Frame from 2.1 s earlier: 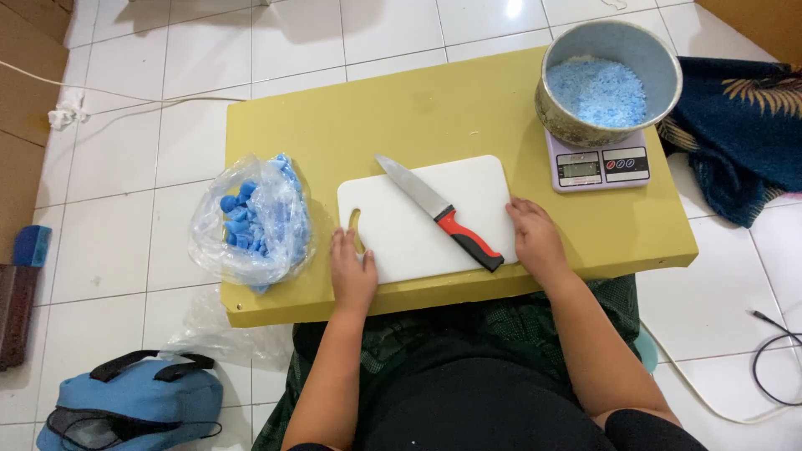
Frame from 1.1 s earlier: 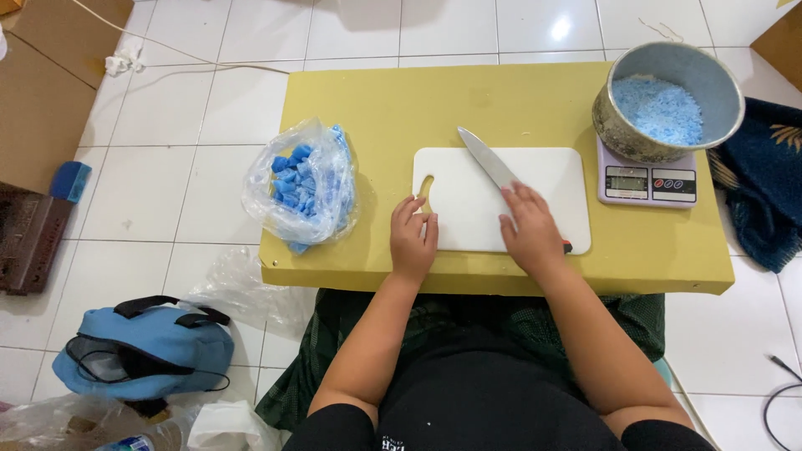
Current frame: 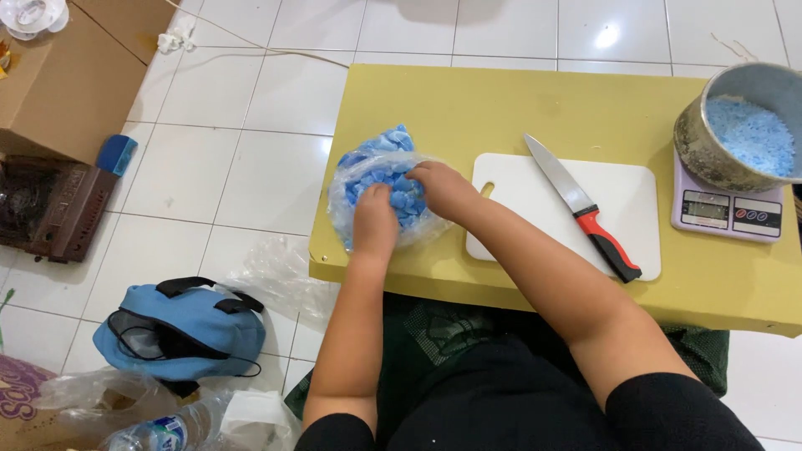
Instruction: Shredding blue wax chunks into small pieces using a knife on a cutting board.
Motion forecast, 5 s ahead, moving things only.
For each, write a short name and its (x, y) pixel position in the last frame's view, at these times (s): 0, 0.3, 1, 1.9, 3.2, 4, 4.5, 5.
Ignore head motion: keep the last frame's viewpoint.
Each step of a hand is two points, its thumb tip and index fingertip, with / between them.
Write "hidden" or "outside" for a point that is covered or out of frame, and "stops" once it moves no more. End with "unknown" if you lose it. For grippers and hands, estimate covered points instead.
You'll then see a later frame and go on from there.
bunch of blue wax chunks: hidden (394, 164) (391, 160) (392, 157) (397, 157) (389, 145) (426, 155) (502, 168)
left hand: (384, 201)/(389, 188) (386, 162)/(378, 140) (401, 173)/(382, 150) (402, 166)/(389, 147) (408, 165)/(392, 151) (410, 144)/(381, 145) (439, 145)/(422, 124) (517, 164)/(504, 142)
right hand: (428, 187)/(408, 177) (428, 177)/(406, 143) (410, 174)/(398, 140) (404, 167)/(399, 140) (409, 164)/(398, 140) (393, 177)/(393, 134) (426, 179)/(424, 131) (505, 189)/(507, 149)

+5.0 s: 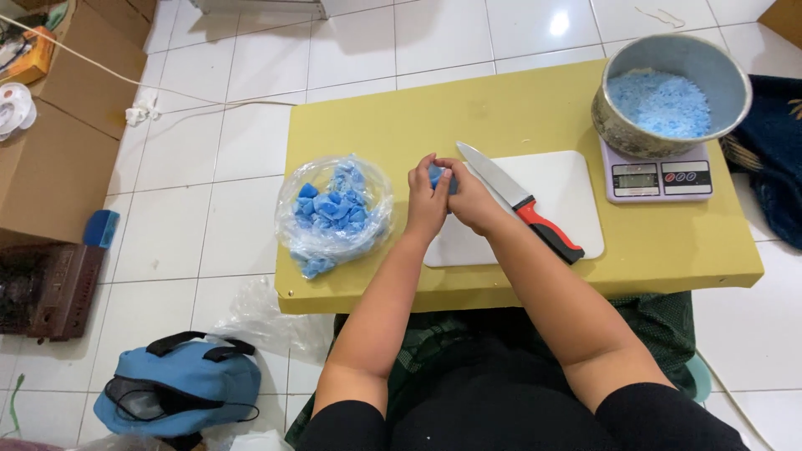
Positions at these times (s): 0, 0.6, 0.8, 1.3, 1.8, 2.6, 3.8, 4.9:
bunch of blue wax chunks: (440, 179) (460, 192) (455, 192) (453, 194) (461, 196) stops
bunch of blue wax chunks: hidden hidden hidden hidden hidden (333, 209) (338, 204) (462, 216)
left hand: (448, 174)/(434, 156) (462, 189)/(452, 171) (459, 192)/(441, 168) (459, 190)/(436, 171) (318, 183)/(323, 185) (333, 220)/(328, 196) (345, 210)/(336, 188) (456, 226)/(447, 206)
right hand: (438, 201)/(433, 163) (464, 201)/(456, 176) (459, 202)/(452, 178) (463, 208)/(453, 170) (406, 171)/(393, 144) (343, 230)/(331, 193) (339, 194)/(339, 189) (474, 229)/(467, 203)

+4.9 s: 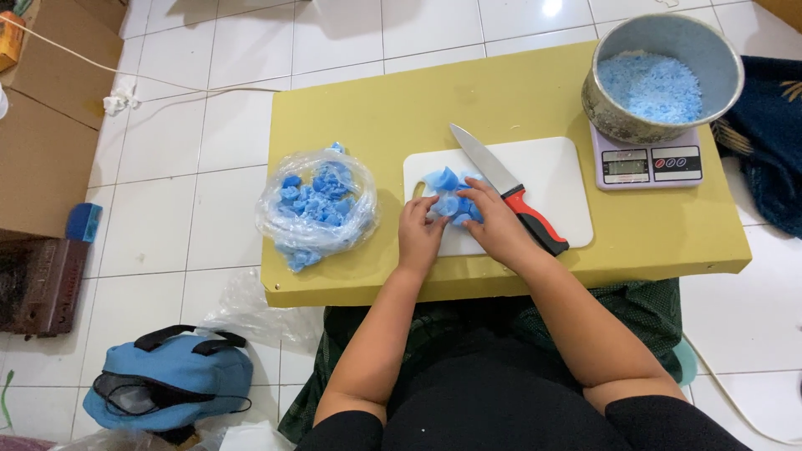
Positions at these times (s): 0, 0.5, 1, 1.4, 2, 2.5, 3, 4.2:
bunch of blue wax chunks: (451, 183) (446, 192) (416, 188) (393, 198) (396, 195) (388, 193) stops
bunch of blue wax chunks: (454, 208) (451, 221) (421, 215) (410, 225) hidden hidden hidden hidden
left hand: (447, 218)/(438, 198) (438, 184)/(435, 164) (399, 182)/(411, 173) (375, 185)/(383, 172) (444, 224)/(436, 210) (402, 192)/(391, 179) (414, 198)/(416, 191) (478, 209)/(482, 205)
right hand: (466, 222)/(458, 195) (448, 195)/(452, 171) (407, 187)/(415, 165) (389, 173)/(382, 169) (450, 183)/(439, 174) (439, 198)/(428, 191) (486, 202)/(487, 184) (507, 189)/(516, 189)

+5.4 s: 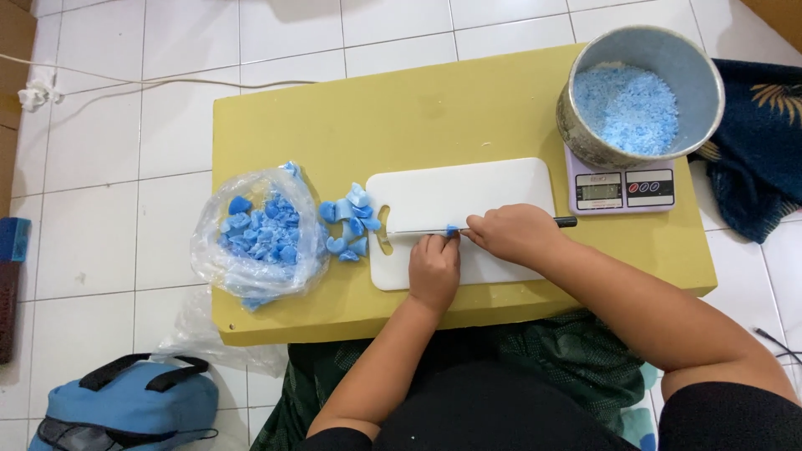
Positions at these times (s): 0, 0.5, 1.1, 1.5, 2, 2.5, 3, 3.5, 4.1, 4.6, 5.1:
knife with red and black handle: (481, 228) (472, 226) (466, 230) (471, 233) (469, 232) (464, 232) (466, 234) (466, 232) (466, 232) (466, 236) (487, 218)
left hand: (455, 240)/(456, 240) (457, 242)/(456, 244) (455, 243)/(454, 248) (457, 243)/(456, 249) (454, 243)/(455, 247) (454, 245)/(455, 251) (455, 245)/(455, 249) (452, 245)/(453, 250) (447, 244)/(446, 257) (449, 244)/(446, 254) (455, 238)/(444, 210)
right hand: (477, 232)/(487, 230) (465, 227)/(484, 228) (463, 232)/(478, 232) (468, 236)/(480, 233) (468, 234)/(480, 233) (461, 235)/(476, 234) (466, 235)/(477, 234) (464, 233)/(475, 234) (462, 234)/(479, 236) (463, 237)/(476, 237) (486, 218)/(497, 235)

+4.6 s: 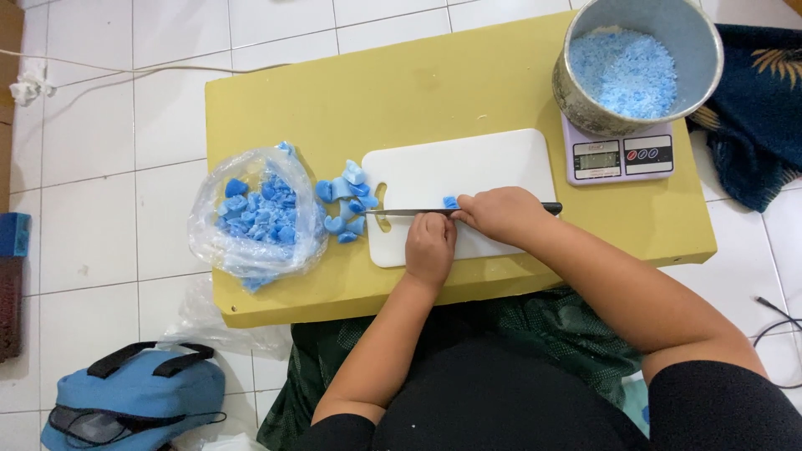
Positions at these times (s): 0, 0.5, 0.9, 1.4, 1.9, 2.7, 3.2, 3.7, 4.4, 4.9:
knife with red and black handle: (462, 210) (483, 190) (481, 194) (476, 234) (482, 222) (470, 220) stops
left hand: (446, 221)/(444, 230) (452, 215)/(441, 187) (453, 219)/(446, 194) (367, 218)/(369, 215) (444, 237)/(445, 231) (448, 234)/(449, 234) stops
right hand: (459, 211)/(473, 212) (482, 191)/(493, 208) (480, 195)/(492, 211) (482, 243)/(489, 242) (484, 227)/(486, 225) (472, 221)/(476, 218) stops

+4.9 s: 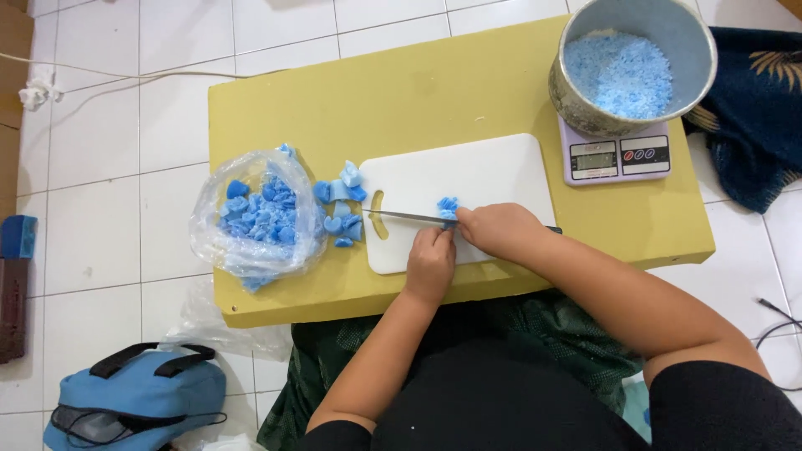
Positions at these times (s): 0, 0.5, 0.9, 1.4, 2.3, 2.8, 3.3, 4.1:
knife with red and black handle: (462, 222) (460, 224) (460, 227) (462, 228) (487, 202) (477, 203) (470, 208) (475, 226)
small blue wax piece: (449, 222) (448, 220) (447, 220) (447, 218) (448, 221) (460, 207) stops
small blue wax piece: hidden hidden hidden hidden (341, 247) (341, 247) (341, 245) (444, 224)
left hand: (447, 235)/(450, 236) (446, 234)/(447, 237) (446, 234)/(449, 237) (445, 237)/(446, 242) (455, 230)/(438, 205) (442, 212)/(439, 202) (352, 251)/(345, 244) (445, 230)/(443, 231)
right hand: (466, 224)/(470, 219) (465, 228)/(466, 221) (467, 233)/(465, 223) (467, 228)/(467, 219) (496, 209)/(501, 209) (482, 214)/(487, 214) (474, 220)/(482, 219) (478, 236)/(482, 234)

